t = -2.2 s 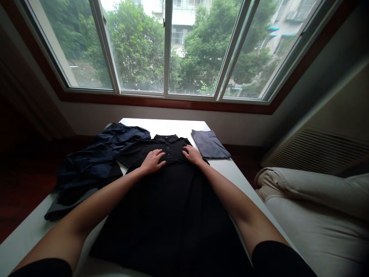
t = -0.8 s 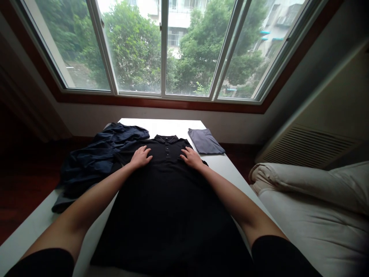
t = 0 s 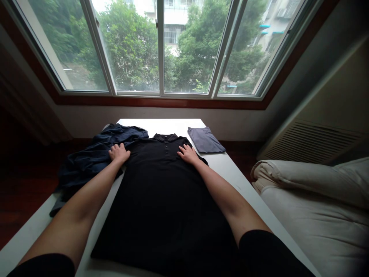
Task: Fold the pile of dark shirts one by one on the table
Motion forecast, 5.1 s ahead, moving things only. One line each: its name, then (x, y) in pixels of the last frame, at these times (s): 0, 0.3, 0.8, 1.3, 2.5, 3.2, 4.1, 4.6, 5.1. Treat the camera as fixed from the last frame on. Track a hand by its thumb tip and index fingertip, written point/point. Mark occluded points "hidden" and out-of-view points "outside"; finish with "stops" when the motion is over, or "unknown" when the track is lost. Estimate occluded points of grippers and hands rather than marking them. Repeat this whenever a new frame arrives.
black polo shirt: (166, 189) (167, 189) (166, 188) (166, 188) (167, 180) (169, 186) (153, 188) (151, 186) (155, 186)
left hand: (129, 150)/(123, 146) (122, 153)/(118, 152) (135, 141)/(132, 140) (151, 151)/(147, 147) (189, 184)/(192, 181) (219, 241)/(224, 236) (171, 271)/(172, 269) (178, 257)/(185, 239) (191, 263)/(203, 233)
right hand: (178, 152)/(180, 147) (178, 152)/(180, 147) (178, 152)/(179, 147) (178, 153)/(179, 147) (187, 142)/(186, 140) (182, 138)/(180, 134) (168, 135)/(168, 135) (165, 137)/(163, 137) (159, 147)/(163, 142)

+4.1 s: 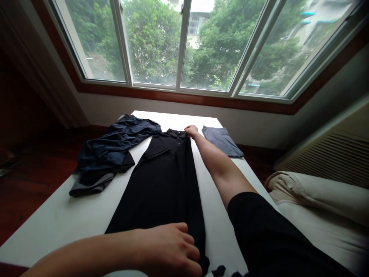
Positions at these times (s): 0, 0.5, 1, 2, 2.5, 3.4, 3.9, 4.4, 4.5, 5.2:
black polo shirt: (164, 185) (163, 182) (166, 183) (174, 184) (178, 186) (177, 185) (175, 182) (172, 183) stops
left hand: outside (192, 265)/(200, 248) (206, 275)/(220, 245) (174, 150)/(176, 149) (191, 145)/(195, 149) (192, 155)/(192, 156) (188, 153)/(188, 151) (185, 168)/(182, 155) (187, 182)/(188, 170) (189, 226)/(196, 213)
right hand: (183, 132)/(183, 132) (180, 134)/(177, 133) (173, 144)/(177, 138) (181, 149)/(183, 153) (196, 142)/(193, 146) (187, 139)/(189, 138) (183, 131)/(185, 132) (180, 134)/(180, 134) (179, 136)/(179, 135) (180, 140)/(179, 138)

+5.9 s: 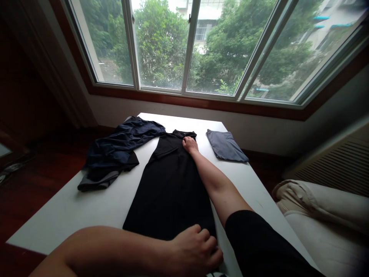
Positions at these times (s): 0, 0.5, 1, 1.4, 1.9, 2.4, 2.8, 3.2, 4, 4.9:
black polo shirt: (174, 182) (175, 182) (175, 182) (174, 182) (175, 182) (174, 182) (174, 183) (176, 180) (176, 190) (178, 193)
left hand: (216, 261)/(215, 251) outside/(229, 274) (222, 271)/(228, 261) (223, 256)/(220, 251) (220, 268)/(216, 267) (226, 272)/(225, 266) outside (206, 254)/(226, 265) (192, 210)/(197, 201) (185, 216)/(191, 203)
right hand: (183, 140)/(183, 141) (184, 141)/(184, 141) (184, 141)/(184, 141) (184, 141)/(184, 141) (184, 141)/(184, 141) (184, 141)/(184, 141) (184, 142)/(184, 142) (192, 152)/(190, 152) (209, 274)/(210, 262) outside/(224, 257)

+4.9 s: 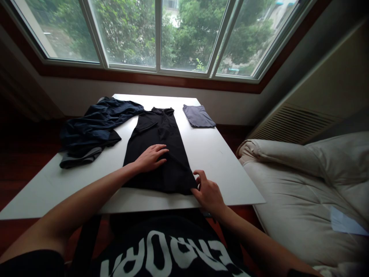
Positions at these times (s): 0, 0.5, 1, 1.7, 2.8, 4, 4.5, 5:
black polo shirt: (159, 146) (156, 146) (157, 147) (153, 152) (152, 150) (155, 150) (160, 154) (167, 152)
left hand: (166, 161)/(170, 152) (171, 184)/(177, 177) (124, 174)/(132, 175) (123, 193)/(119, 196) (159, 197)/(168, 187) (171, 173)/(175, 174) (139, 134)/(140, 131) (144, 129)/(143, 125)
right hand: (193, 186)/(193, 176) (193, 179)/(192, 172) (196, 184)/(191, 180) (193, 182)/(193, 182) (176, 174)/(177, 176) (175, 174)/(177, 175) (187, 179)/(188, 180) (143, 227)/(140, 203)

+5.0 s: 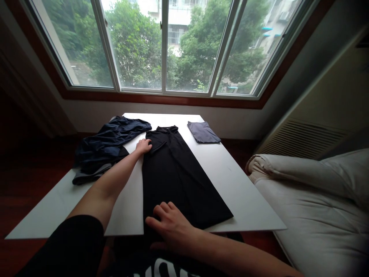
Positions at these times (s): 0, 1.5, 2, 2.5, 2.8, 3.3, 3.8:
black polo shirt: (174, 169) (172, 163) (177, 167) (184, 168) (184, 160) (184, 162) (182, 163)
left hand: (152, 145)/(151, 141) (149, 132)/(149, 132) unknown
right hand: (152, 253)/(150, 224) (159, 224)/(162, 229) (177, 214)/(177, 221) (182, 220)/(184, 225) (184, 219)/(186, 224) (192, 207)/(189, 203) (193, 204)/(186, 195)

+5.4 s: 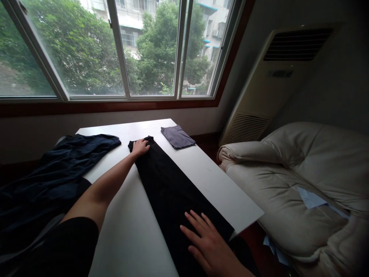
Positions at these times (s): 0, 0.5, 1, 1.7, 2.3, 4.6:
black polo shirt: (172, 192) (172, 195) (166, 187) (166, 187) (162, 189) (162, 173)
left hand: (150, 145)/(148, 142) (153, 155)/(150, 148) (152, 150)/(150, 144) (166, 226)/(176, 222) (178, 265)/(183, 254) unknown
right hand: (190, 248)/(179, 228) outside/(181, 237) outside/(176, 236) (220, 214)/(209, 200) (214, 218)/(203, 212) (162, 146)/(162, 144)

